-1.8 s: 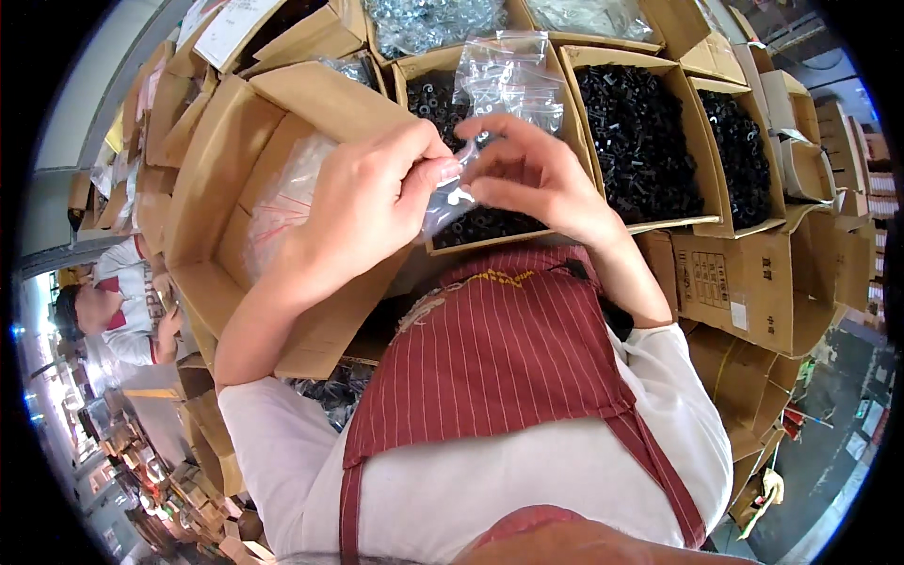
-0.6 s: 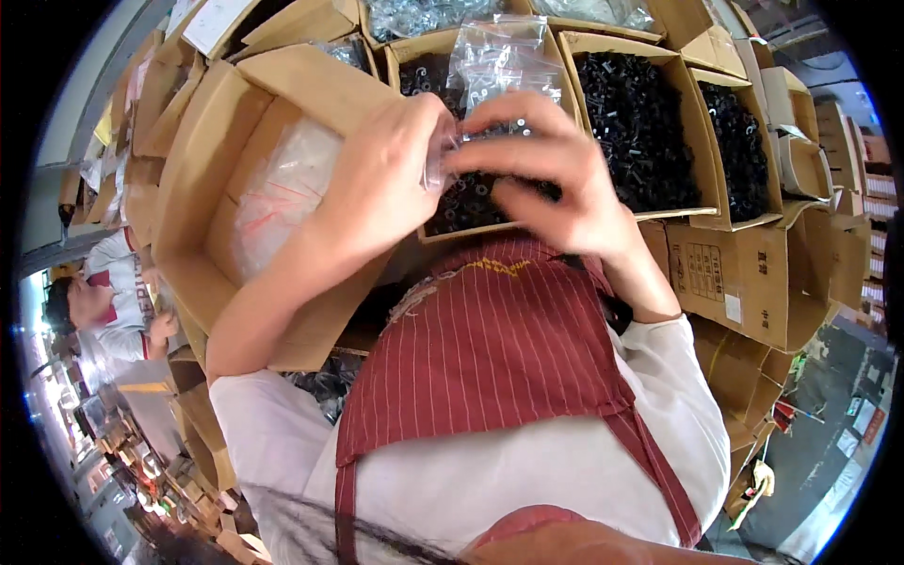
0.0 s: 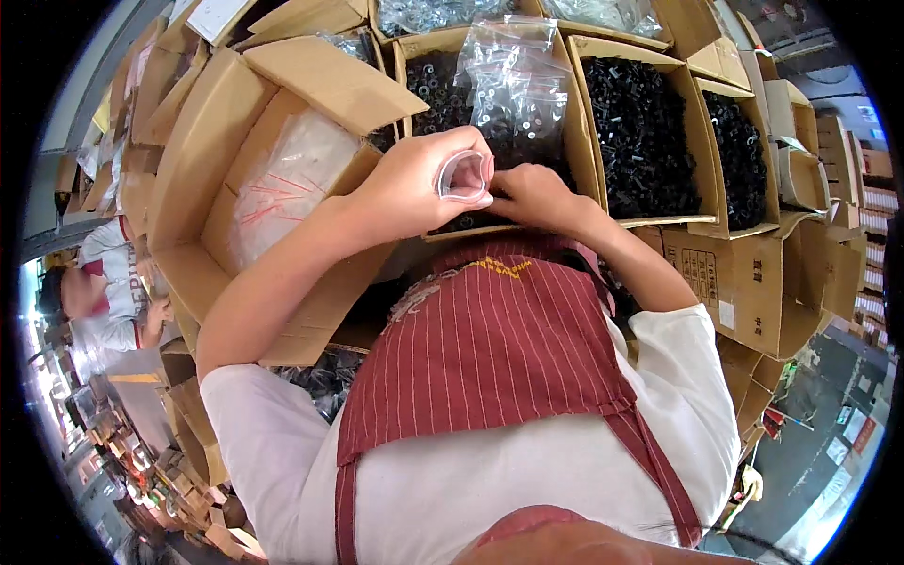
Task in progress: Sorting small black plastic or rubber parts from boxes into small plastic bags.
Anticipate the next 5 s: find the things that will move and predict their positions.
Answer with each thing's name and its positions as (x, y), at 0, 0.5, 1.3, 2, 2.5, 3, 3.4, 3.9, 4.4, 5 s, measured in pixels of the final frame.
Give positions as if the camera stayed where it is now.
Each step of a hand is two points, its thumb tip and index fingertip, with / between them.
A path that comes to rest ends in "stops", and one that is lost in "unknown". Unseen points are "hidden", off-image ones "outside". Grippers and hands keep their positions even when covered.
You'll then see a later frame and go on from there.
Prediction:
small clear zip bag: (463, 177) (467, 199) (421, 147) (426, 149) (426, 147) (428, 147) (447, 159) (454, 163) (472, 169) (530, 116)
handful of small black parts: hidden (519, 151) (516, 170) (526, 182) (532, 180) (532, 174) (539, 133) (454, 148) (467, 176) hidden
left hand: (488, 206)/(479, 180) (501, 215)/(495, 199) (467, 151)/(466, 137) (469, 153)/(471, 139) (467, 149)/(469, 137) (470, 154)/(469, 138) (480, 179)/(480, 157) (491, 181)/(476, 118) (471, 186)/(494, 135) (283, 134)/(273, 130)
right hand: (478, 208)/(498, 193) (538, 117)/(496, 133) (543, 182)/(492, 152) (528, 169)/(495, 154) (543, 157)/(501, 152) (551, 173)/(500, 145) (560, 95)/(525, 101) (457, 76)/(426, 141) (513, 161)/(507, 157) (578, 96)/(572, 75)

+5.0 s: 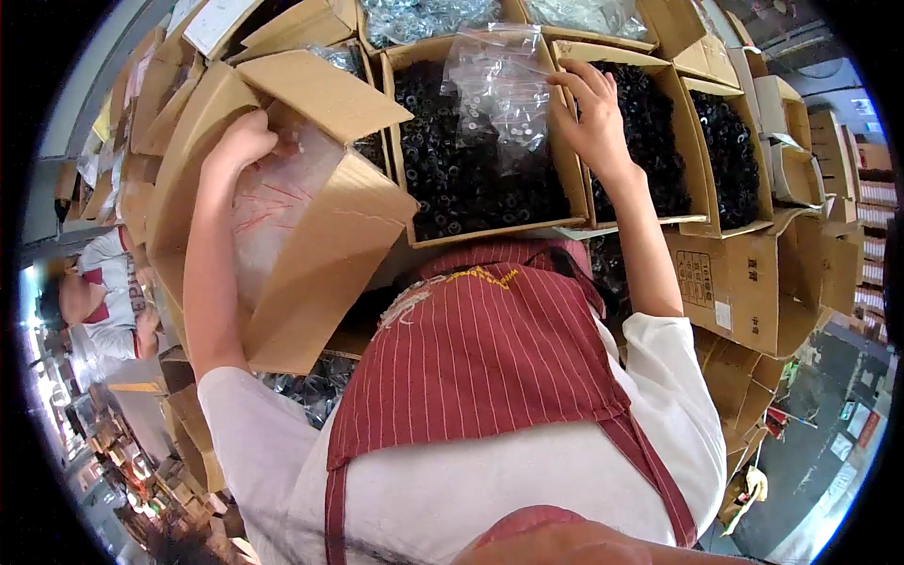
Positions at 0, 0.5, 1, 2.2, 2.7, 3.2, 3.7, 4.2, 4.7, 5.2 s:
small clear zip bag: hidden (264, 148) (268, 120) (449, 169) (437, 143) (435, 136) (430, 135) (414, 137) (419, 137) (423, 138)
left hand: (276, 145)/(267, 141) (269, 134)/(264, 116) (252, 88)/(250, 86) (434, 161)/(446, 133) (460, 159)/(450, 144) (460, 148)/(454, 139) (458, 141)/(452, 130) (448, 135)/(448, 121) unknown
right hand: (563, 100)/(556, 79) (559, 97)/(572, 57) (541, 101)/(532, 79) (509, 197)/(472, 175) (457, 220)/(468, 200) (456, 225)/(478, 211) (487, 145)/(471, 171) (523, 155)/(469, 149) (509, 192)/(467, 162) (528, 188)/(463, 155)

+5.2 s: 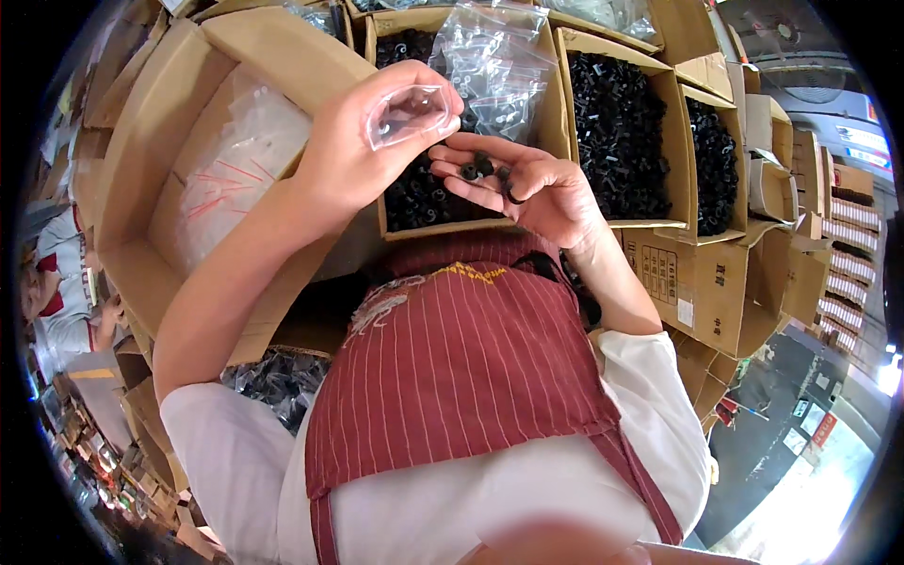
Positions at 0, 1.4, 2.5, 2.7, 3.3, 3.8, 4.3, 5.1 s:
small clear zip bag: (408, 117) (440, 147) (465, 71) (465, 71) hidden hidden hidden hidden
small clear zip bag: hidden hidden hidden hidden (230, 70) (435, 45) (450, 176) (439, 174)
handful of small black parts: (487, 172) (464, 123) hidden hidden hidden hidden hidden hidden
left hand: (453, 124)/(454, 110) (478, 169)/(472, 137) (240, 106)/(213, 109) (270, 106)/(247, 103) (187, 53)/(215, 40) (377, 80)/(372, 54) (457, 123)/(458, 111) (470, 169)/(428, 150)
right hand: (526, 188)/(452, 141) (455, 28)/(450, 123) (444, 0)/outside (448, 17)/(444, 2) (443, 59)/(432, 17) (503, 61)/(500, 37) (477, 136)/(493, 67) (519, 184)/(482, 144)

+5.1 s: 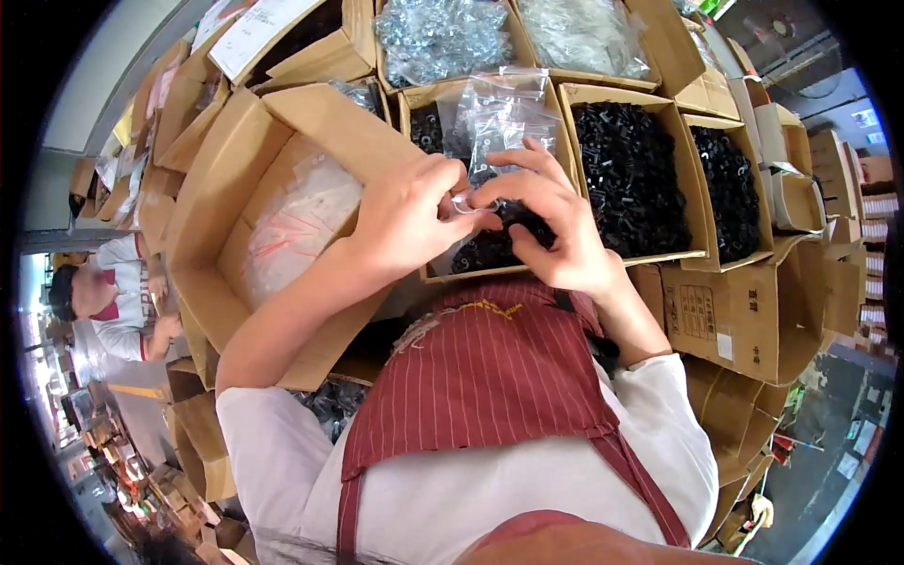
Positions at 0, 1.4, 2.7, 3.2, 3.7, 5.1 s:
small clear zip bag: (460, 223) (448, 167) (450, 161) (450, 160) (439, 159) (473, 170)
handful of small black parts: hidden (509, 225) (496, 219) (522, 235) (523, 212) hidden
left hand: (487, 218)/(451, 204) (471, 183)/(466, 163) (467, 172)/(467, 153) (468, 170)/(469, 151) (461, 164)/(465, 147) (456, 197)/(474, 150)
right hand: (528, 228)/(490, 196) (486, 200)/(474, 217) (505, 211)/(473, 192) (511, 216)/(495, 202) (546, 203)/(495, 176) (479, 169)/(467, 166)

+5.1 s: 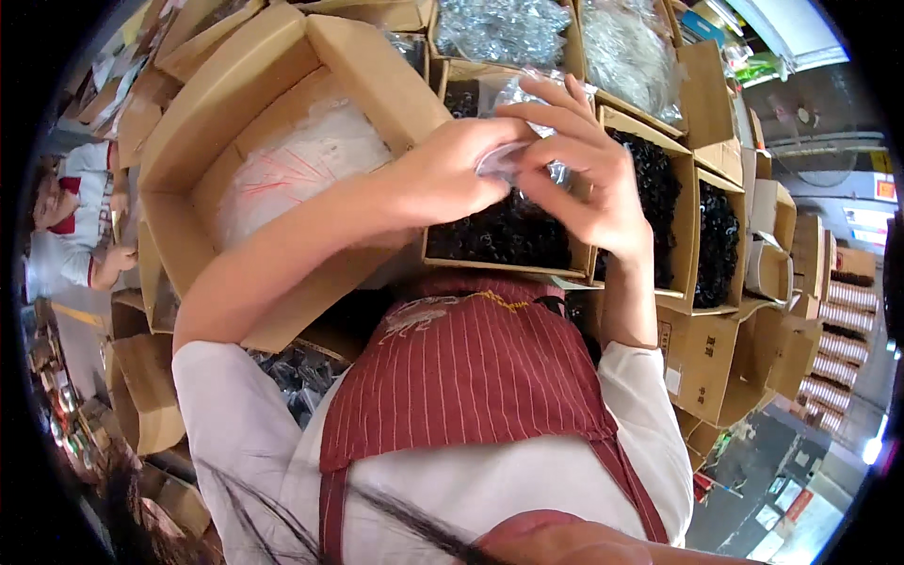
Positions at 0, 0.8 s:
small clear zip bag: (504, 161) (504, 118)
left hand: (502, 186)/(531, 146) (331, 92)/(323, 87)
right hand: (540, 167)/(532, 161) (518, 67)/(518, 50)

